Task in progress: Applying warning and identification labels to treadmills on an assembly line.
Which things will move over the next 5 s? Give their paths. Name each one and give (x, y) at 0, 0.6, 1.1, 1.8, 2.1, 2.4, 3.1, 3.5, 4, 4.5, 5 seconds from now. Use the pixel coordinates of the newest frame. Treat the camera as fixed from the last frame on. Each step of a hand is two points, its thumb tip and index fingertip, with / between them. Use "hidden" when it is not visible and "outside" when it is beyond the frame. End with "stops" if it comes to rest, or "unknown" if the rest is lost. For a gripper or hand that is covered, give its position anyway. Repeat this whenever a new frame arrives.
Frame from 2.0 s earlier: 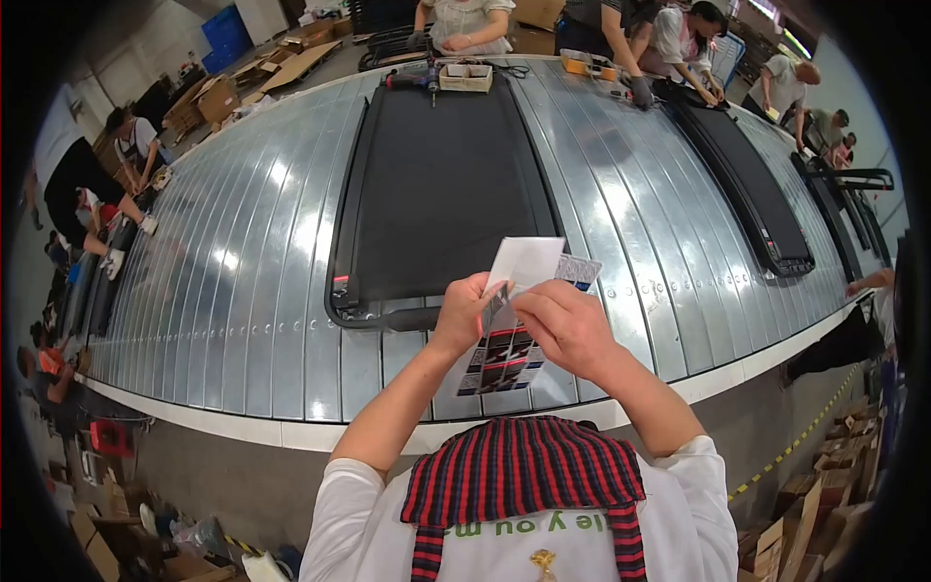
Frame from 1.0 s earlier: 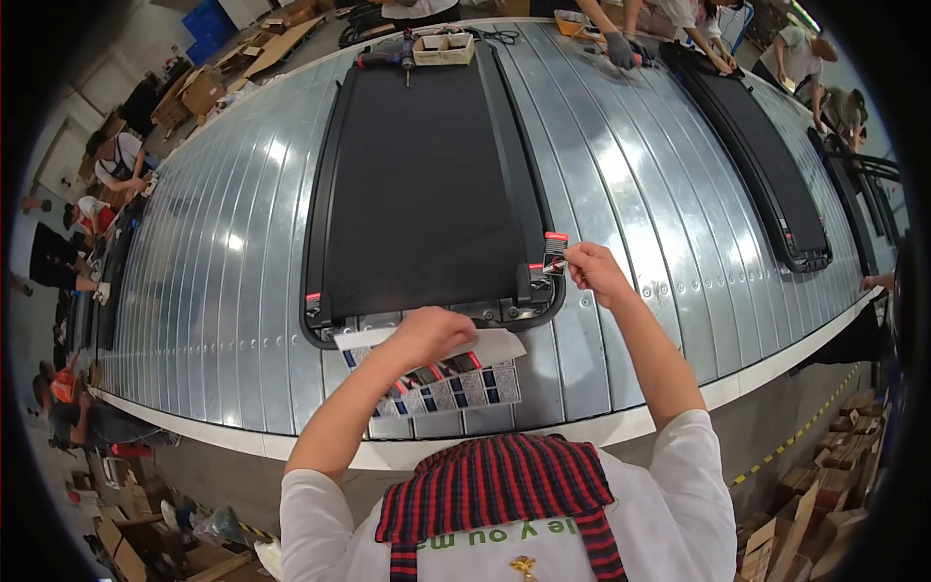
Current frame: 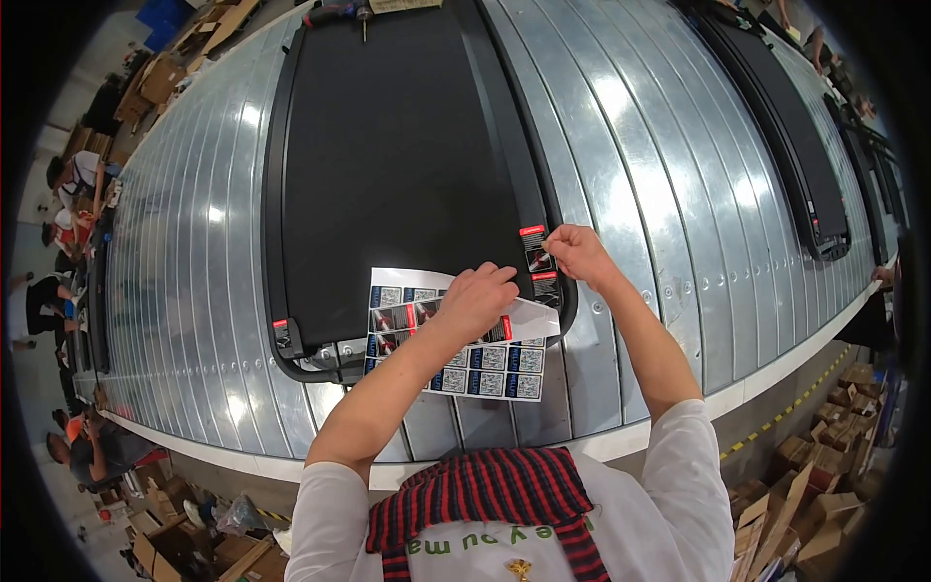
bunch of label sheets: (457, 336) (457, 337) (459, 334) (458, 335) (458, 334) (457, 334) (460, 335) (413, 332) (259, 439) (214, 457) (215, 440)
red and black warning label: (537, 249) (539, 247) (539, 247) (541, 247) (541, 248) (542, 247) (546, 250) (538, 254) (521, 261) stops
red and black warning label: hidden hidden hidden hidden hidden hidden hidden (400, 330) (260, 433) (223, 467) (223, 451)
left hand: (499, 302)/(504, 298) (508, 303)/(505, 300) (511, 303)/(506, 298) (512, 304)/(508, 299) (501, 302)/(510, 299) (512, 304)/(509, 299) (512, 307)/(509, 301) (342, 298)/(357, 279) (210, 411)/(224, 386) (186, 427)/(194, 411) (196, 414)/(210, 404)
right hand: (542, 245)/(548, 251) (548, 244)/(552, 248) (548, 244)/(554, 247) (549, 244)/(555, 248) (548, 244)/(556, 250) (552, 247)/(553, 250) (537, 216)/(573, 196) (523, 359)/(487, 304) (331, 397)/(320, 372) (193, 443)/(187, 422) (206, 433)/(192, 420)

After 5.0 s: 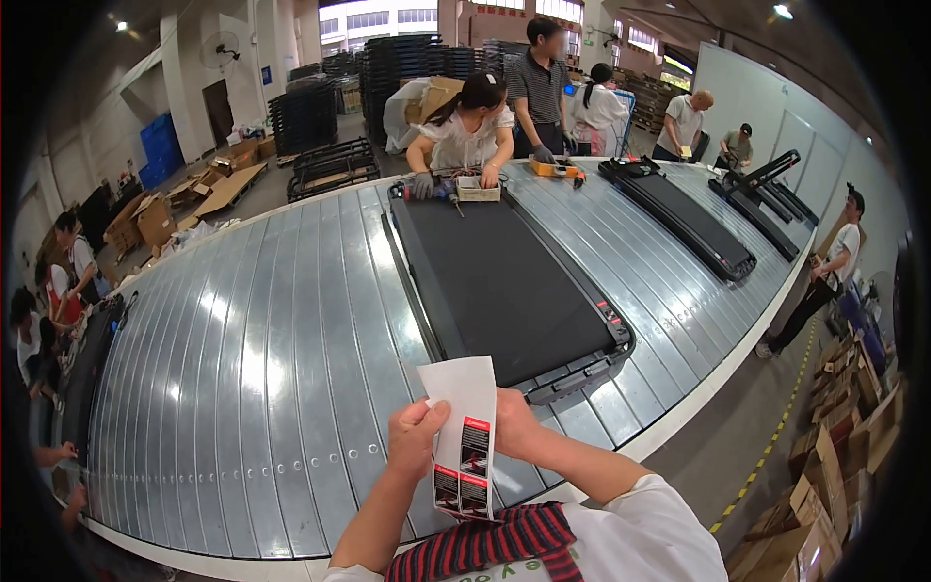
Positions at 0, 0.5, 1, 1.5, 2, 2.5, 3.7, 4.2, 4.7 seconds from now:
bunch of label sheets: (464, 434) (478, 443) (458, 430) (453, 457) (436, 454) (405, 464) (503, 426) (472, 424) (447, 469)
blue and white QR code label: hidden hidden (451, 417) hidden hidden hidden hidden (474, 367) hidden
red and black warning label: (474, 444) (490, 452) (475, 461) (459, 472) (446, 469) (412, 476) hidden hidden hidden
left hand: (442, 407)/(452, 403) (457, 415)/(461, 414) (440, 432)/(453, 425) (417, 433)/(425, 428) (415, 431)/(423, 434) (381, 440)/(383, 434) (471, 400)/(466, 397) (458, 427)/(449, 424) (431, 470)/(415, 466)
right hand: (460, 421)/(454, 400) (476, 435)/(475, 410) (464, 433)/(468, 414) (448, 448)/(444, 429) (433, 456)/(428, 437) (405, 455)/(395, 430) (504, 416)/(504, 410) (502, 420)/(491, 375) (489, 443)/(474, 411)

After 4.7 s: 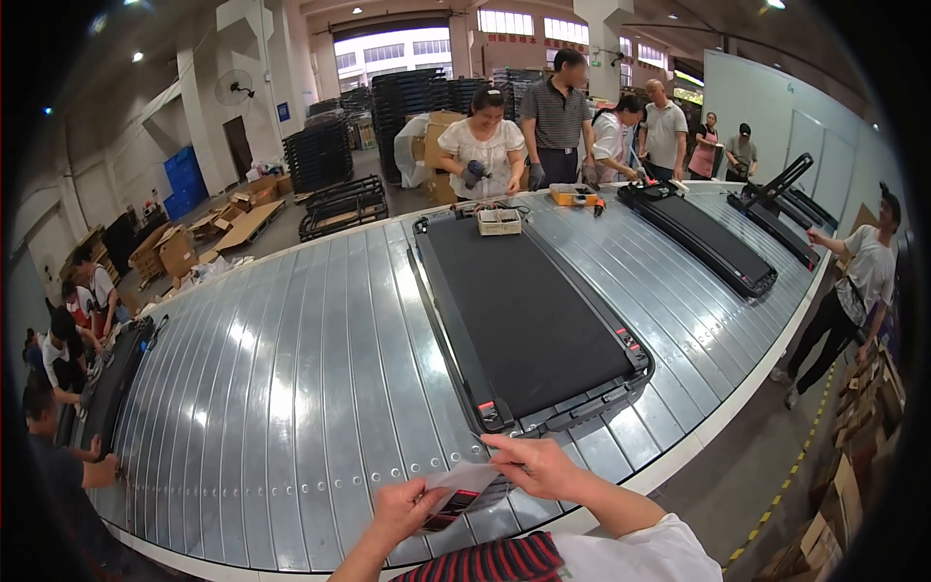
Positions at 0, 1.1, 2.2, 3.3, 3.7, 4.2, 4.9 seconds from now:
bunch of label sheets: (460, 492) (492, 525) (491, 509) (456, 484) (449, 462) (456, 446) (459, 442)
blue and white QR code label: hidden (474, 482) (483, 468) (489, 396) (490, 383) (486, 393) (485, 394)
left hand: (445, 493)/(430, 489) (483, 521)/(484, 514) (478, 508)/(488, 497) (459, 470)/(468, 463) (457, 450)/(466, 446) (466, 433)/(473, 431) (471, 430)/(478, 428)
right hand: (501, 467)/(485, 436) (507, 509)/(490, 484) (512, 499)/(497, 467) (495, 394)/(498, 396) (498, 380)/(501, 381) (492, 387)/(496, 389) (490, 389)/(493, 391)

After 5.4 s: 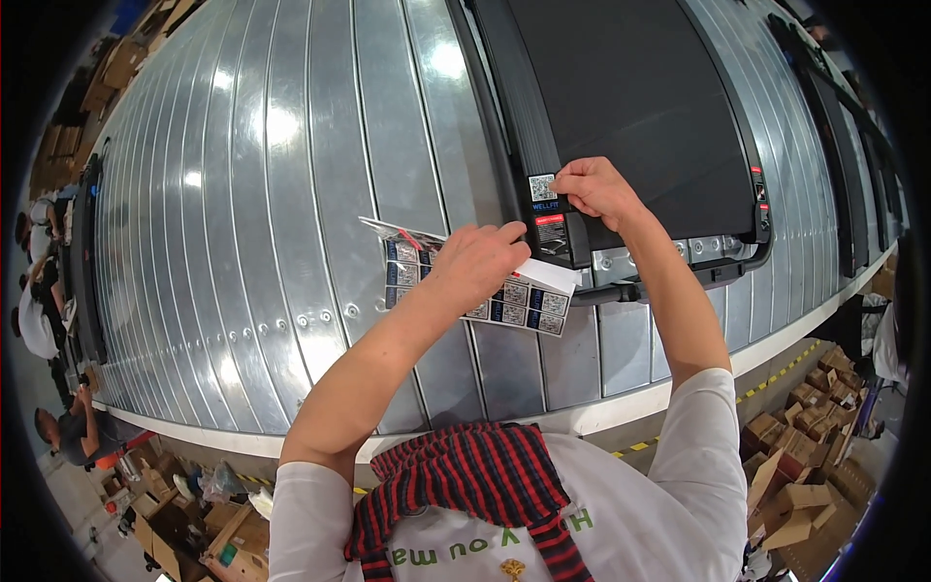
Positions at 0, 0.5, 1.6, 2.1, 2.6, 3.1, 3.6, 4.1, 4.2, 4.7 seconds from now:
bunch of label sheets: (477, 279) (476, 275) (469, 279) (470, 276) (473, 271) (469, 276) (362, 403) (351, 453) (351, 461) (263, 477)
left hand: (502, 263)/(512, 258) (508, 255)/(512, 254) (499, 261)/(503, 255) (499, 259)/(504, 255) (509, 253)/(511, 250) (506, 259)/(510, 258) (335, 401)/(352, 386) (334, 459)/(340, 447) (331, 469)/(335, 456) (275, 494)/(276, 483)
right hand: (553, 185)/(559, 189) (554, 184)/(560, 189) (554, 183)/(561, 188) (556, 184)/(562, 188) (554, 187)/(558, 190) (557, 191)/(562, 192) (540, 222)/(547, 196) (426, 274)/(440, 238) (384, 328)/(384, 296) (315, 369)/(311, 340)

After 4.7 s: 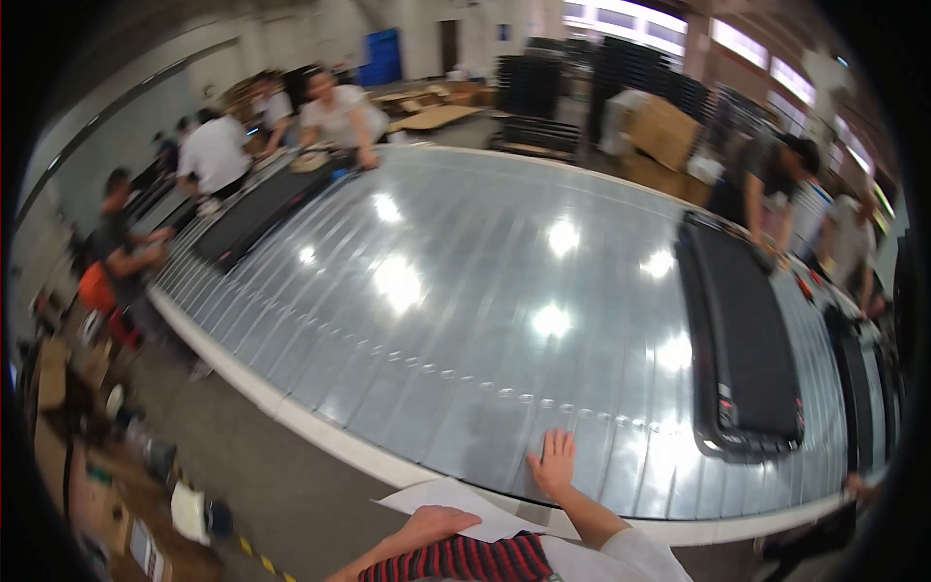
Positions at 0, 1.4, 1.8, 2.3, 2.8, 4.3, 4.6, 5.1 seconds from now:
bunch of label sheets: (458, 509) (228, 422) (164, 363) (151, 321) (166, 281) (182, 255) (182, 267) (171, 263)
red and black warning label: hidden hidden (159, 368) (149, 319) (167, 279) (184, 249) (182, 258) (170, 262)
left hand: (457, 532)/(475, 520) (217, 426)/(225, 418) (147, 359)/(154, 359) (141, 316)/(149, 319) (161, 271)/(170, 277) (181, 245)/(187, 246) (184, 251)/(191, 255) (177, 263)/(183, 260)
right hand: (523, 459)/(540, 436) (441, 403)/(459, 390) (180, 331)/(186, 338) (161, 307)/(163, 301) (169, 272)/(172, 266) (183, 250)/(184, 251) (164, 261)/(167, 254) (166, 258)/(166, 254)

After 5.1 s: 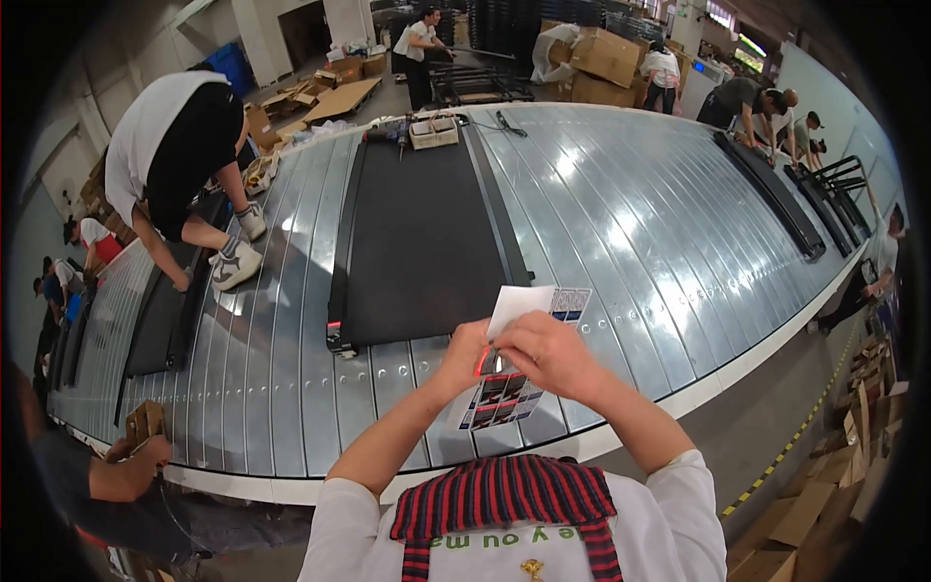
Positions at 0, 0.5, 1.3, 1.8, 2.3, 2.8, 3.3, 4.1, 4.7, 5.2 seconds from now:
bunch of label sheets: (516, 356) (482, 346) (456, 347) (473, 327) (474, 327) (480, 328) (481, 328) (412, 330) (286, 391) (270, 407)
red and black warning label: (490, 361) (610, 314) (557, 290) (526, 283) (525, 282) (525, 283) (525, 278) (519, 267) stops
left hand: (516, 348)/(513, 333) (485, 356)/(490, 345) (477, 339)/(484, 337) (499, 317)/(503, 314) (503, 314)/(506, 312) (508, 312)/(512, 309) (513, 312)/(516, 310) (379, 320)/(388, 313) (276, 367)/(292, 354) (265, 377)/(282, 364)
right hand: (511, 354)/(505, 345) (583, 356)/(601, 327) (563, 294)/(564, 297) (530, 284)/(532, 288) (530, 284)/(532, 288) (530, 285)/(532, 289) (525, 289)/(542, 275) (457, 301)/(450, 291) (295, 365)/(293, 347) (278, 377)/(275, 371)

